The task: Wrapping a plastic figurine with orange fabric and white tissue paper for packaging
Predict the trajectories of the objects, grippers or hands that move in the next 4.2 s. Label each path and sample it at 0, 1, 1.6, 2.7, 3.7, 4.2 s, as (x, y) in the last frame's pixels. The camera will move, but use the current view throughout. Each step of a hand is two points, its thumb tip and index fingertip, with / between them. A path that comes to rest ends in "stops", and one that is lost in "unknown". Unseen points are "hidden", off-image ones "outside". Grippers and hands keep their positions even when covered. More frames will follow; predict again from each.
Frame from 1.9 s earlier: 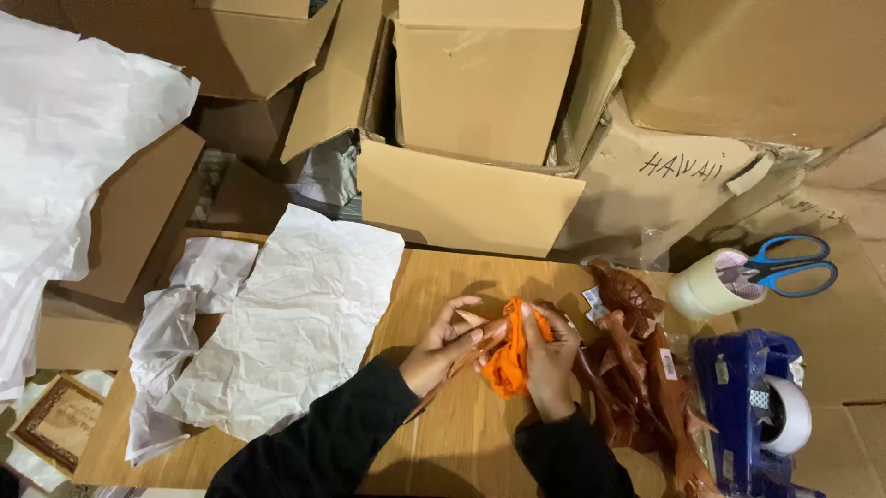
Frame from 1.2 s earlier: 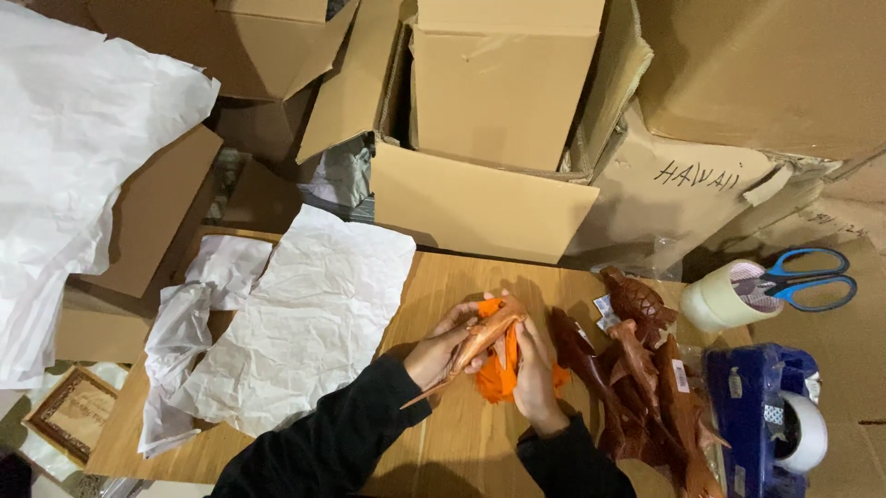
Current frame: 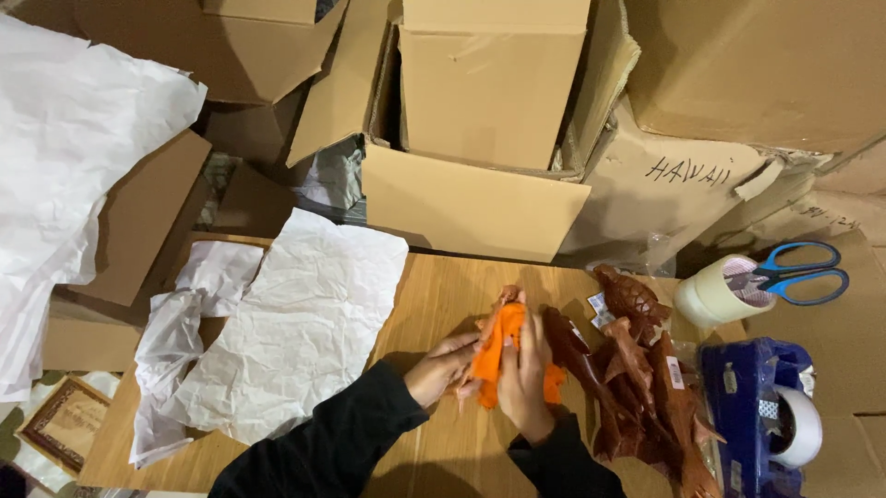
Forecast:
brown shark figurine: (485, 336) (488, 338) (495, 356) (473, 327) (484, 337) (484, 328)
orange cloth: (498, 349) (505, 364) (515, 368) (527, 362) (508, 352) (498, 358)
left hand: (481, 348)/(497, 352) (481, 349)/(496, 326) (489, 369)/(512, 359) (462, 331)/(483, 348) (482, 348)/(483, 314) (471, 329)/(476, 308)
right hand: (517, 334)/(518, 303) (510, 346)/(513, 339) (517, 367)/(526, 348) (578, 365)/(573, 342) (527, 331)/(522, 304) (525, 322)/(516, 322)

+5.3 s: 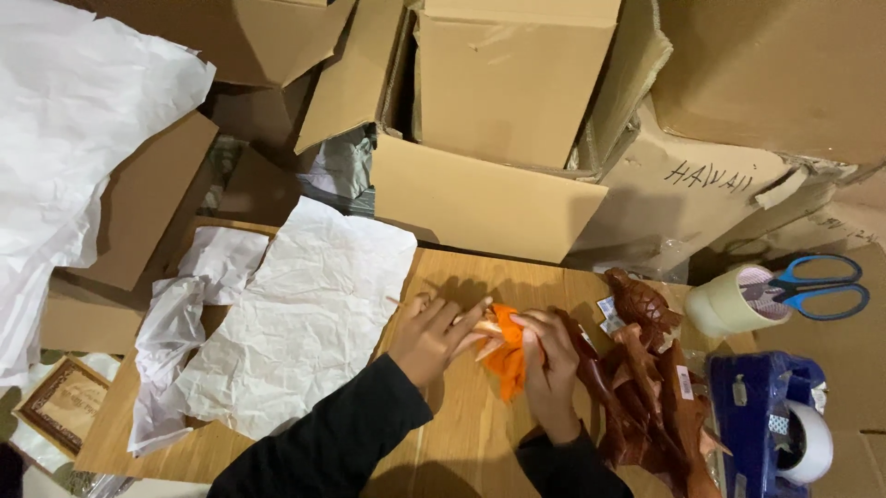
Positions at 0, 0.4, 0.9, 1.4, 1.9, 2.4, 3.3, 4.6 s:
brown shark figurine: (482, 328) (484, 305) (458, 308) (500, 302) (525, 320) (524, 338) (522, 333) (506, 350)
orange cloth: (507, 350) (502, 356) (481, 369) (490, 346) (505, 362) (549, 359) (558, 358) (546, 354)
left hand: (484, 329)/(486, 299) (483, 321)/(472, 287) (477, 331)/(476, 296) (489, 342)/(497, 328) (495, 354)/(506, 316) (499, 364)/(514, 324) (500, 360)/(510, 324) (487, 340)/(487, 368)
right hand: (529, 333)/(511, 319) (528, 325)/(525, 316) (495, 336)/(492, 339) (505, 348)/(498, 340) (523, 341)/(522, 331) (592, 331)/(628, 325) (613, 331)/(595, 320) (587, 328)/(579, 333)

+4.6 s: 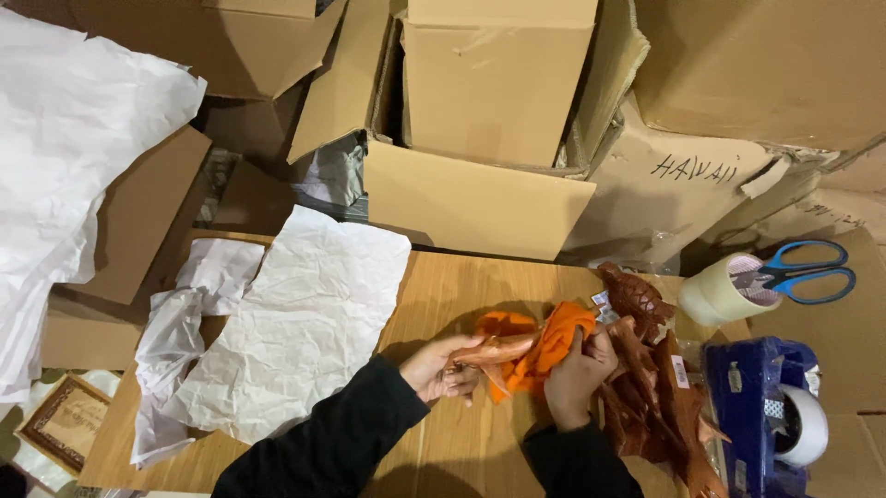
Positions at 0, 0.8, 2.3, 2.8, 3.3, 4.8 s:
brown shark figurine: (498, 350) (487, 338) (471, 311) (482, 320) (486, 323) (511, 340)
orange cloth: (540, 351) (508, 354) (503, 352) (493, 361) (516, 343) (551, 327)
left hand: (480, 341)/(481, 368) (484, 341)/(505, 339) (465, 337)/(459, 304) (477, 342)/(473, 309) (479, 340)/(484, 335) (492, 357)/(500, 352)
right hand: (579, 324)/(571, 329) (512, 333)/(515, 313) (531, 348)/(532, 335) (506, 348)/(502, 336) (535, 331)/(546, 315) (591, 324)/(616, 301)

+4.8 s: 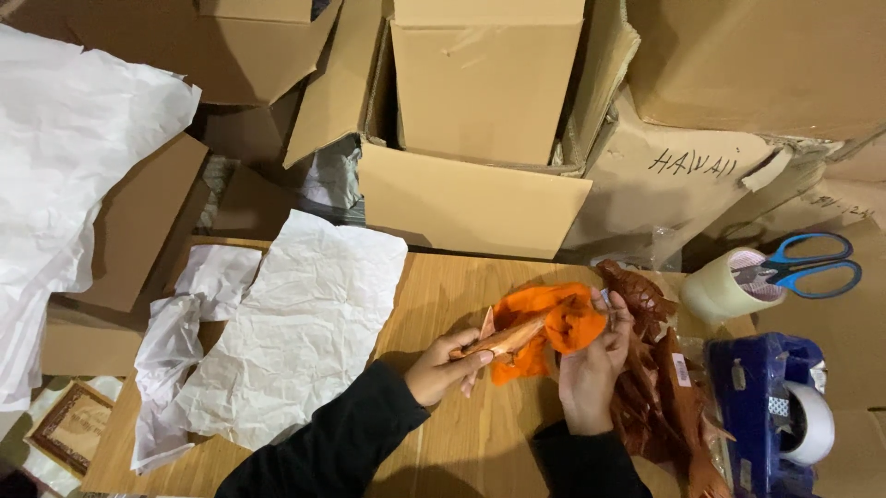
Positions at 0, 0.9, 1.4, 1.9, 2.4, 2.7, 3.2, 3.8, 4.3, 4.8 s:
brown shark figurine: (508, 339) (498, 332) (498, 341) (491, 336) (473, 317) (501, 336) (504, 340) (509, 344) (482, 346) (483, 343)
orange cloth: (548, 325) (533, 338) (547, 336) (527, 342) (546, 341) (547, 342) (550, 353) (571, 361) (518, 350) (523, 364)
left hand: (489, 356)/(497, 351) (473, 338)/(470, 353) (470, 339)/(440, 368) (460, 323)/(438, 354) (440, 313)/(447, 338) (473, 340)/(482, 350) (481, 349)/(480, 360) (485, 357)/(476, 372) (480, 353)/(482, 362) (488, 357)/(488, 337)
right hand: (588, 322)/(614, 299) (582, 325)/(582, 324) (605, 316)/(617, 322) (563, 326)/(557, 317) (607, 320)/(608, 314) (592, 322)/(594, 304) (593, 320)/(586, 321) (629, 330)/(625, 315) (539, 332)/(539, 320) (542, 343)/(544, 335)

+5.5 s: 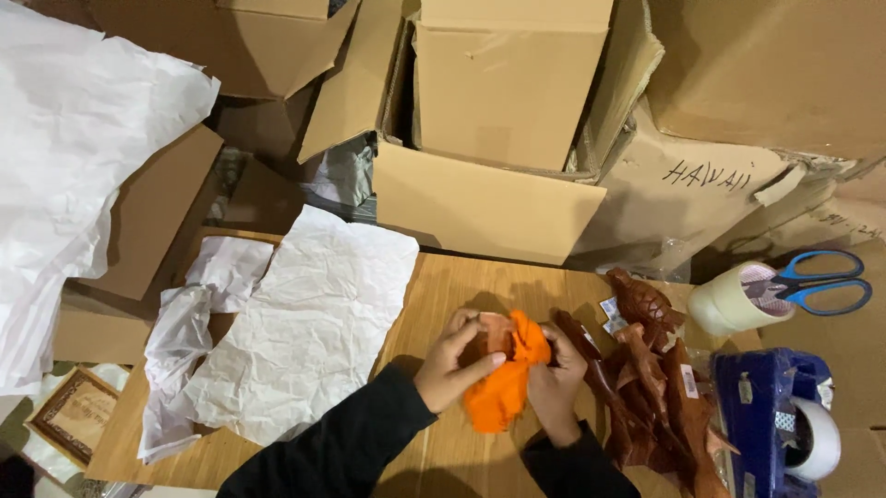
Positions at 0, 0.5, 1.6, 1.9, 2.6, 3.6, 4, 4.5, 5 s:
brown shark figurine: (494, 333) (465, 304) (466, 359) (474, 348) (482, 340) (511, 324) (508, 316) (508, 330) (514, 335)
orange cloth: (507, 376) (541, 367) (499, 391) (503, 384) (508, 375) (510, 361) (517, 356) (509, 363) (518, 360)
left hand: (500, 356)/(501, 334) (456, 308)/(460, 288) (474, 333)/(504, 312) (479, 329)/(484, 330) (490, 345)/(506, 312) (490, 349)/(501, 312) (469, 347)/(503, 309) (473, 344)/(500, 320) (483, 349)/(501, 323)
right hand: (534, 350)/(523, 341) (586, 331)/(603, 336) (488, 360)/(484, 348) (503, 349)/(512, 347) (507, 340)/(505, 336) (534, 334)/(548, 330) (566, 338)/(559, 322) (537, 326)/(535, 325) (562, 328)/(556, 327)

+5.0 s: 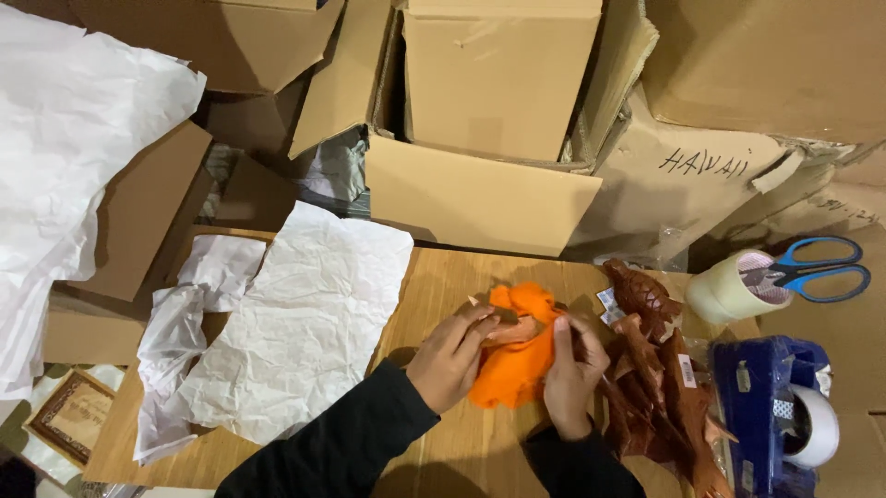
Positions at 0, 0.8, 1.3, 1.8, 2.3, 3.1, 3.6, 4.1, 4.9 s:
brown shark figurine: (509, 331) (500, 337) (483, 354) (487, 361) (485, 358) (488, 342) (465, 336) (470, 333) (475, 335)
orange cloth: (514, 356) (506, 364) (513, 353) (516, 365) (510, 367) (501, 359) (484, 343) (493, 351) (493, 356)
left hand: (478, 345)/(495, 319) (475, 344)/(491, 322) (474, 376)/(487, 349) (472, 386)/(487, 355) (472, 379)/(486, 349) (490, 356)/(496, 321) (477, 348)/(486, 320) (487, 336)/(485, 328) (485, 339)/(479, 328)
right hand: (558, 323)/(552, 322) (535, 323)/(526, 315) (537, 363)/(531, 349) (549, 347)/(540, 340) (544, 335)/(533, 326) (532, 328)/(525, 325) (494, 341)/(491, 332) (508, 334)/(514, 329) (507, 332)/(517, 329)

